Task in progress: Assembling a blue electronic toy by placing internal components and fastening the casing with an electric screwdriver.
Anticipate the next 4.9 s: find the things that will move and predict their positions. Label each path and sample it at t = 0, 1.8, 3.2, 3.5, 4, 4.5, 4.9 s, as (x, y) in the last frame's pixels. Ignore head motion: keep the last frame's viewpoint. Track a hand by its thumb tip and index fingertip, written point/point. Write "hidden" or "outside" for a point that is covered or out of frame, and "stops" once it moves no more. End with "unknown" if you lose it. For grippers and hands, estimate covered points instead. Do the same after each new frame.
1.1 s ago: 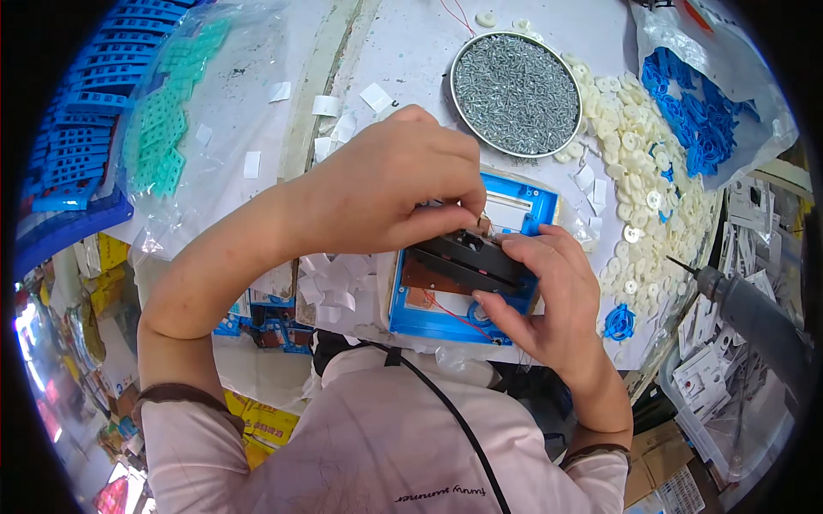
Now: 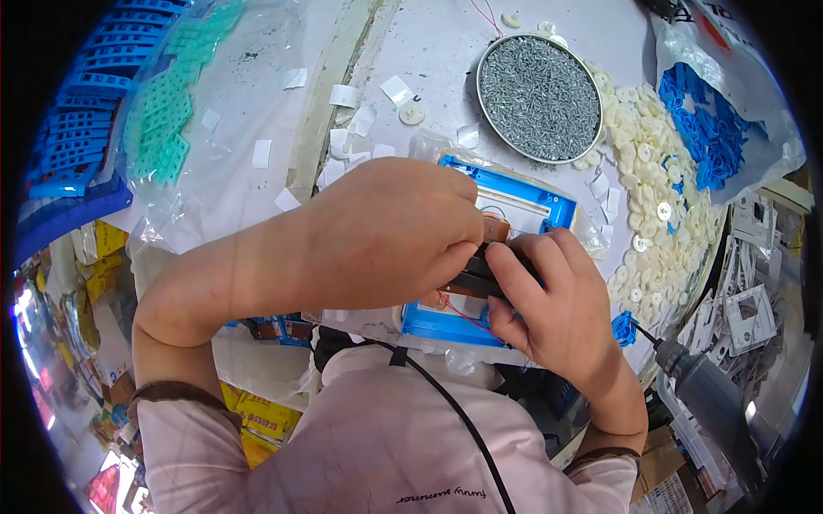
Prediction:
black plastic toy mechanism: (481, 270) (485, 249) (499, 253) (495, 254) (500, 256) (512, 265) (508, 265)
gray electric screwdriver: (714, 401) (714, 401) (693, 412) (686, 393) (638, 408) (688, 376) (670, 378)
left hand: (462, 246)/(458, 244) (554, 95)/(541, 90) (452, 287)/(473, 249) (462, 286)/(475, 246) (466, 287)/(481, 241) (464, 296)/(476, 254) (463, 297)/(475, 253)

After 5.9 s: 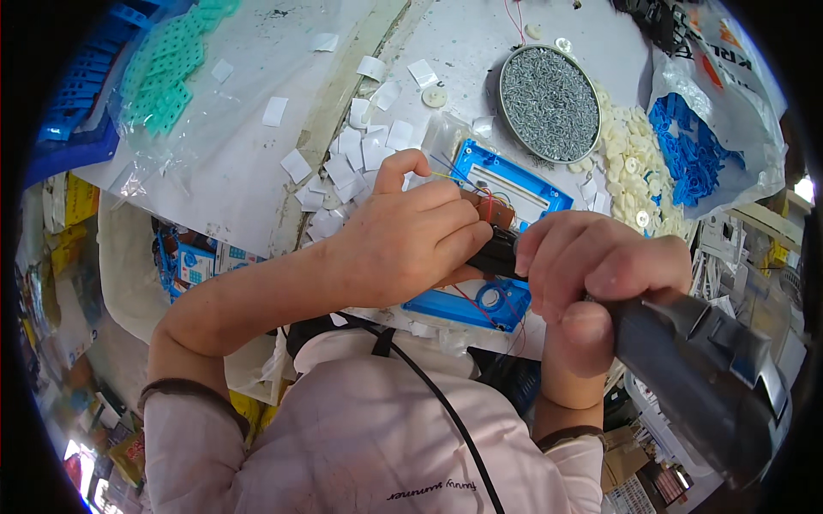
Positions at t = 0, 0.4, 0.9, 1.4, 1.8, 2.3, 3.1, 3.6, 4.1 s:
black plastic toy mechanism: (496, 252) (509, 250) (539, 222) (518, 194) (520, 200) (521, 193) (523, 191) (526, 192) (529, 196)
gray electric screwdriver: (662, 353) (726, 351) (731, 340) stops
left hand: (468, 272)/(474, 238) (463, 273)/(485, 234) (481, 245)/(505, 173) (461, 250)/(497, 202) (472, 240)/(511, 188) (467, 215)/(511, 181) (475, 201)/(509, 180) (478, 205)/(506, 183) (484, 209)/(512, 176)
right hand: (566, 368)/(619, 277) (710, 416)/(774, 353) (544, 253)/(558, 214) (546, 175)/(553, 176) (523, 225)/(538, 175) (533, 224)/(547, 180) (519, 235)/(527, 229) (515, 244)/(514, 232) (534, 326)/(541, 297)

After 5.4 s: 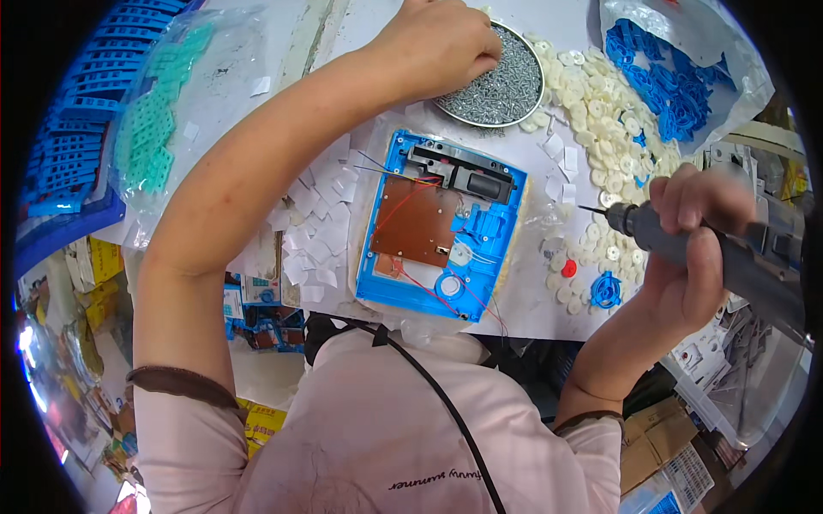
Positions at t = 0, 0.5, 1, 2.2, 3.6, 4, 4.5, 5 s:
black plastic toy mechanism: (460, 173) (460, 173) (460, 173) (480, 179) (462, 168) (452, 168) stops
gray electric screwdriver: (720, 260) (708, 315) (699, 339) (675, 196) (723, 360) stops
left hand: (483, 64)/(472, 62) (493, 240)/(513, 234) (482, 252)/(501, 241) (441, 197)/(472, 176) (404, 208)/(422, 150) (421, 262)/(440, 234) (420, 272)/(444, 244) (419, 270)/(442, 244)
right hand: (691, 253)/(713, 170) (710, 373)/(754, 307) (664, 413)/(717, 340) (532, 157)/(563, 139) (490, 199)/(480, 158) (488, 216)/(477, 186) (487, 200)/(480, 167) (476, 231)/(469, 200)

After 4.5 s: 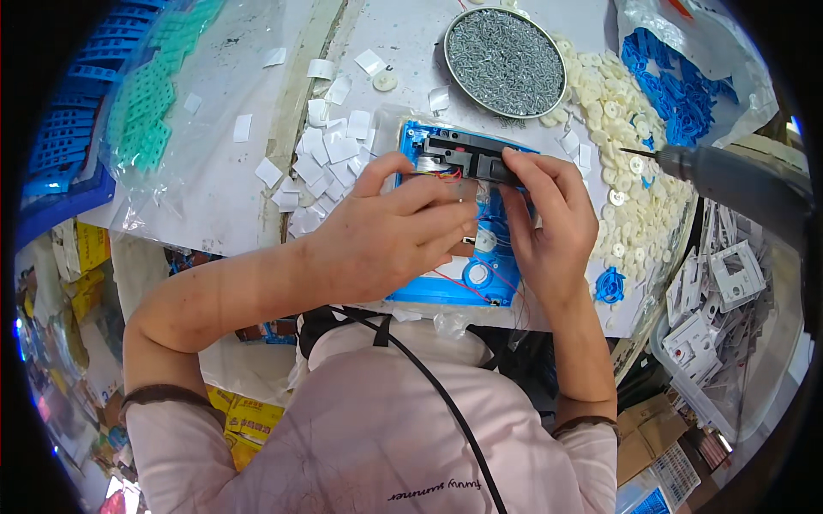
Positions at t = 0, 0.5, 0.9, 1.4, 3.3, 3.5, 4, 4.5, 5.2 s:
left hand: (437, 262)/(464, 233) (435, 259)/(462, 234) (441, 258)/(466, 225) (441, 260)/(465, 221) (433, 252)/(445, 179) (426, 248)/(437, 188) (434, 241)/(441, 184) (433, 246)/(448, 181) (435, 252)/(443, 177)
right hand: (507, 191)/(507, 157) (495, 222)/(492, 190) (498, 221)/(500, 195) (493, 204)/(499, 193) (501, 182)/(505, 150) (499, 182)/(503, 147) (488, 179)/(500, 146) (495, 179)/(506, 149) (499, 179)/(507, 148)

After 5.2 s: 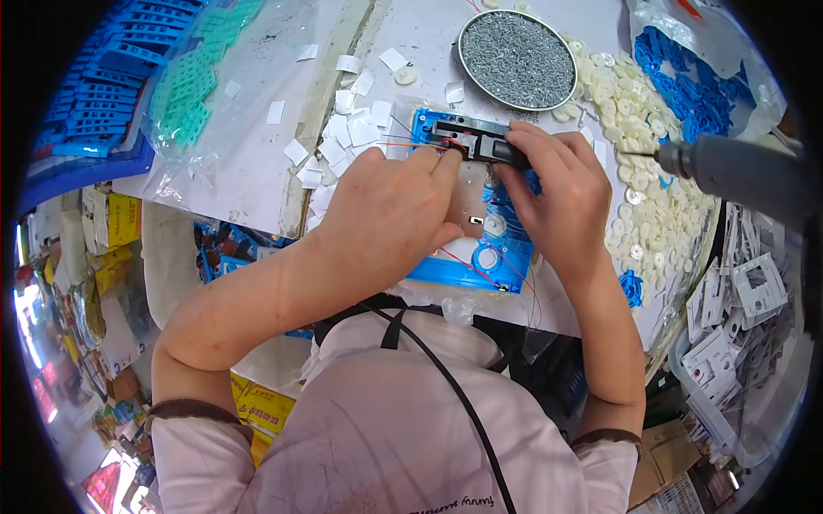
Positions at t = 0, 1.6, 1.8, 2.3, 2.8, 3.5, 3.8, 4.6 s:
gray electric screwdriver: (748, 173) (748, 173) (748, 173) (750, 192) (670, 209) (654, 192) (654, 172) (725, 168)

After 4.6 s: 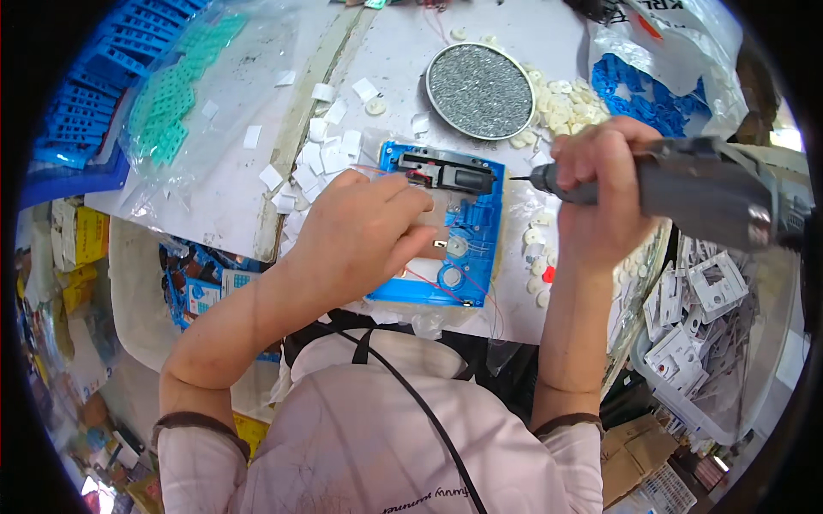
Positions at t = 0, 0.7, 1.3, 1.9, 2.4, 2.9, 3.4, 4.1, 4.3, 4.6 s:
black plastic toy mechanism: (446, 173) (454, 175) (461, 176) (459, 175) (466, 178) (455, 175) (440, 169) (444, 166) (444, 178) (446, 177)
gray electric screwdriver: (669, 186) (657, 78) (636, 144) (645, 140) (683, 178) (720, 162) stops
left hand: (420, 239)/(428, 199) (670, 135)/(684, 31) (437, 193)/(447, 164) (448, 188)/(457, 152) (449, 193)/(465, 164) (432, 207)/(443, 170) (416, 255)/(428, 225) stops
right hand: (603, 126)/(597, 128) (554, 58)/(563, 61) (526, 102)/(535, 108) (546, 94)/(554, 104) (632, 123)/(624, 124) (635, 186)/(714, 178) (470, 196)/(458, 153) (471, 192)/(467, 155) (470, 201)/(463, 162) (469, 202)/(464, 164)

